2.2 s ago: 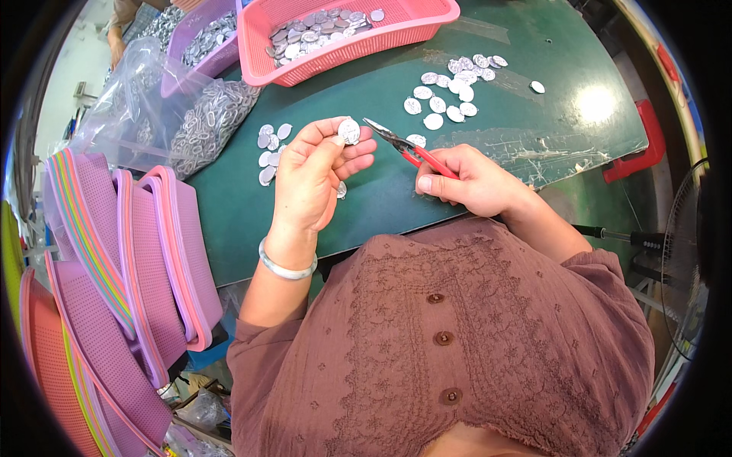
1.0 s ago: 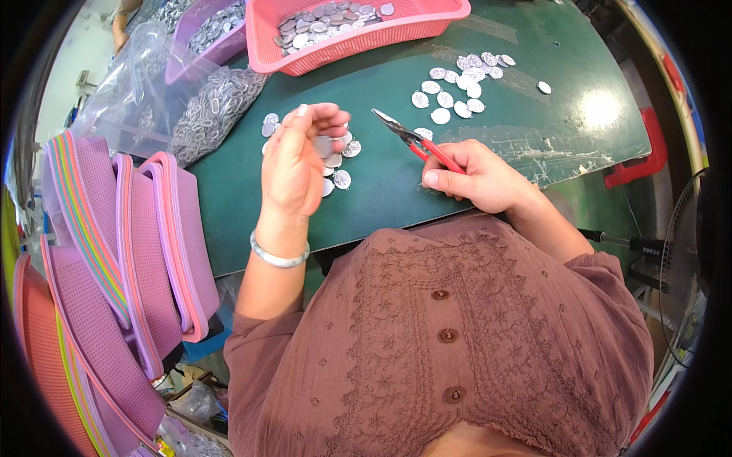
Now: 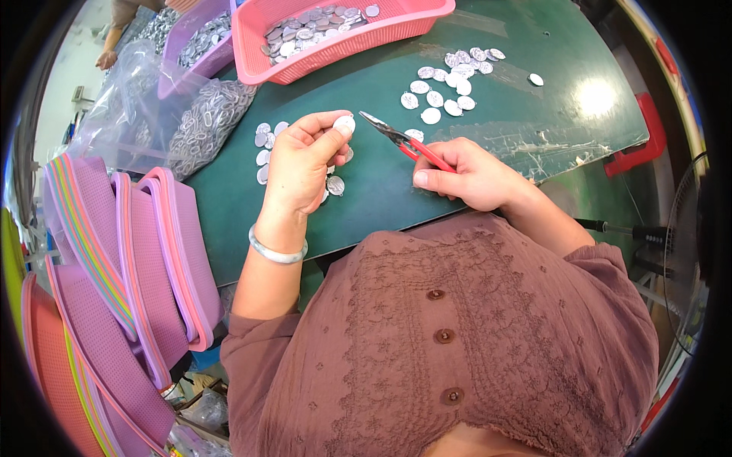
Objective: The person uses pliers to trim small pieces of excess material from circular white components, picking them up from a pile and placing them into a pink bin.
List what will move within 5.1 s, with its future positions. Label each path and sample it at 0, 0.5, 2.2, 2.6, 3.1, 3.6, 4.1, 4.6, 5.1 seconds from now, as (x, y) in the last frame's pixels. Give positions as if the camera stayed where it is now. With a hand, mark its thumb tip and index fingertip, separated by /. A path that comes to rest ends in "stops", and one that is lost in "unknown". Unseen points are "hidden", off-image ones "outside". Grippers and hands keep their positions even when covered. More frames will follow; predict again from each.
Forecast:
red-handled pliers: (406, 142) (405, 150) (408, 139) (415, 135) (429, 121) (437, 125) (432, 125) (429, 126) (415, 138)
silvery-white oval disc: (344, 126) (349, 132) (348, 254) (348, 254) (348, 254) (338, 281) (329, 306) (335, 185) hidden
left hand: (348, 127)/(348, 118) (353, 132)/(354, 125) (304, 122)/(333, 133) (308, 178)/(314, 172) (277, 207)/(280, 198) (346, 230)/(336, 222) (303, 276)/(329, 269) (332, 189)/(335, 174) (353, 140)/(347, 133)
right hand: (417, 180)/(428, 186) (414, 184)/(426, 185) (417, 175)/(428, 184) (423, 168)/(429, 180) (432, 134)/(429, 151) (437, 136)/(434, 151) (433, 145)/(432, 160) (434, 156)/(434, 169) (422, 176)/(430, 183)

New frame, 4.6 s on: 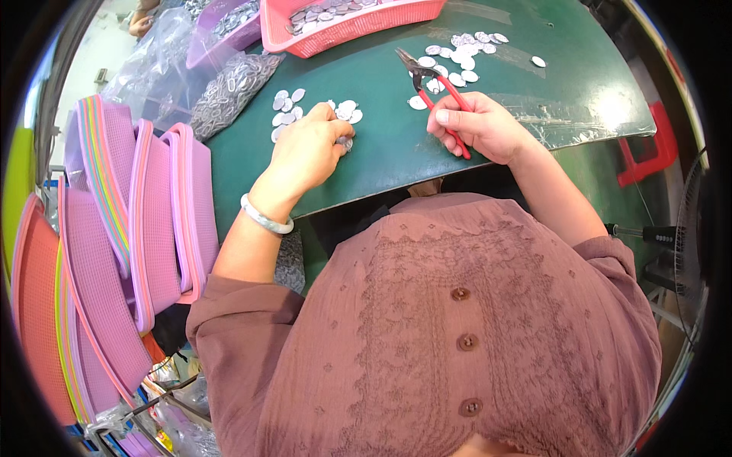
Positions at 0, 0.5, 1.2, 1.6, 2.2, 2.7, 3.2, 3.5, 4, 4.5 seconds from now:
red-handled pliers: (432, 89) (419, 99) (406, 111) (406, 113) (408, 112) (412, 98) (413, 98) (413, 99) (414, 98) hidden
silvery-white oval disc: (344, 143) hidden hidden hidden hidden (345, 119) (348, 115) hidden hidden hidden
silvery-white oval disc: hidden (361, 100) (355, 97) (354, 99) (356, 99) (355, 94) (347, 99) (348, 115) hidden hidden
left hand: (341, 149)/(346, 136) (363, 99)/(358, 96) (358, 96)/(359, 92) (361, 96)/(359, 93) (359, 96)/(362, 92) (345, 96)/(357, 86) (323, 94)/(350, 88) (311, 87)/(354, 85) (336, 108)/(332, 94) (340, 109)/(338, 106)
right hand: (437, 115)/(437, 130) (425, 131)/(434, 143) (416, 139)/(425, 141) (416, 138)/(427, 142) (416, 137)/(429, 146) (421, 126)/(431, 142) stops

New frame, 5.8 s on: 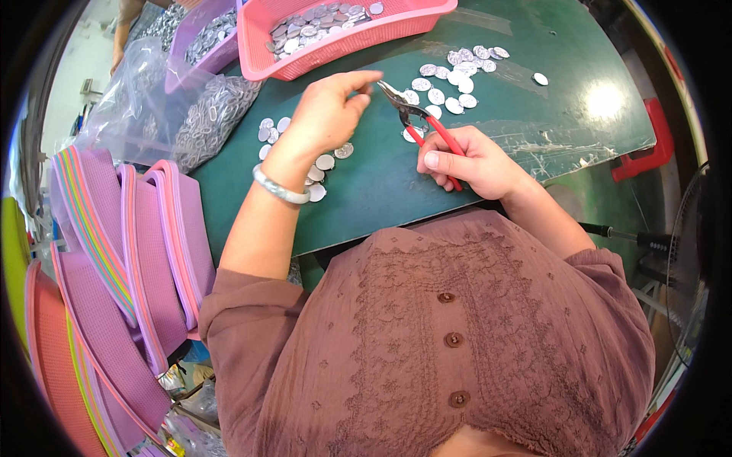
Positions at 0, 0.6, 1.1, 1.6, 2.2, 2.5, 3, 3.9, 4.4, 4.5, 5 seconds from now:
red-handled pliers: (419, 121) (405, 141) (404, 139) (406, 136) (406, 135) (408, 135) (408, 134) stops
silvery-white oval disc: (343, 150) (343, 150) (343, 150) (343, 150) (343, 150) (343, 150) (343, 150) (343, 150) (351, 141) (355, 133) (353, 130)
left hand: (364, 99)/(376, 77) (341, 136)/(331, 136) (353, 117)/(358, 113) (348, 128)/(354, 111) (322, 119)/(346, 111) (313, 119)/(347, 111) (318, 118)/(344, 115) (335, 129)/(333, 116) (350, 151)/(339, 145) (358, 143)/(346, 129) (363, 136)/(358, 124)
right hand: (425, 160)/(428, 170) (417, 183)/(421, 180) (412, 179)/(422, 177) (415, 176)/(425, 177) (416, 176)/(427, 177) (416, 175)/(427, 180) (417, 175)/(427, 180) (418, 168)/(424, 175) stops

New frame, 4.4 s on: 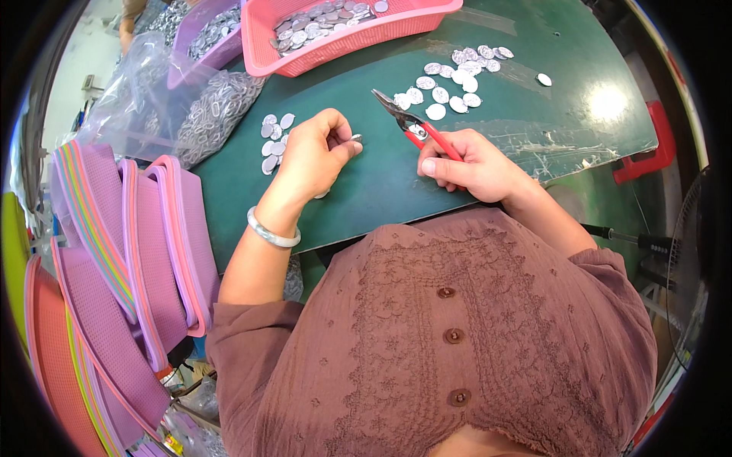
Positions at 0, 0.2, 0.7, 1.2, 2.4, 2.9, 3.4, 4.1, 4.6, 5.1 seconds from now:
silvery-white oval disc: (355, 138) (358, 131) (357, 127) (353, 126) (340, 119) (350, 129) (370, 138) (396, 160) (407, 167) (409, 168)
left hand: (353, 149)/(342, 142) (361, 140)/(350, 127) (367, 134)/(362, 122) (358, 137)/(358, 123) (338, 130)/(334, 102) (348, 132)/(352, 127) (366, 142)/(369, 132) (395, 158)/(393, 151) (407, 165)/(404, 157) (411, 166)/(408, 160)

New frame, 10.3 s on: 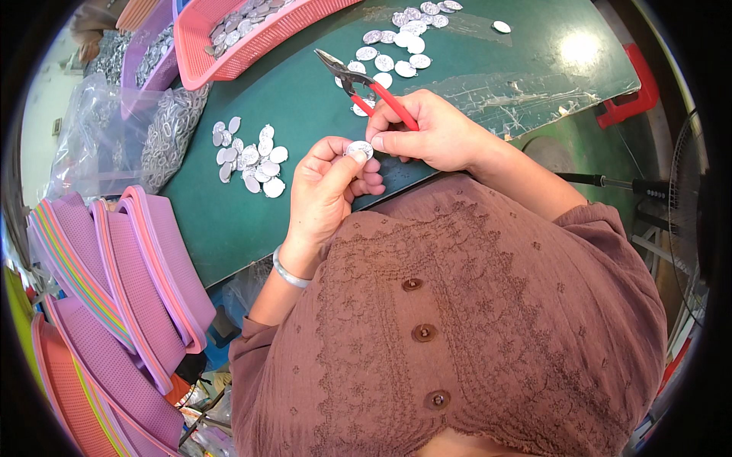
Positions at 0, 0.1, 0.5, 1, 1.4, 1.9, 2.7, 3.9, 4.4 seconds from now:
red-handled pliers: (363, 88) (363, 88) (363, 87) (362, 87) (363, 87) (364, 86) (369, 81) (373, 79) (380, 83)
silvery-white oval disc: (359, 151) (359, 151) (360, 150) (361, 150) (363, 150) (363, 150) (363, 148) (369, 142) (346, 141)
left hand: (355, 150)/(360, 149) (356, 150)/(360, 151) (357, 149)/(360, 151) (358, 149)/(361, 151) (361, 151)/(362, 150) (345, 146)/(359, 145) (359, 155)/(358, 134) (356, 144)/(362, 131) (340, 144)/(341, 125)

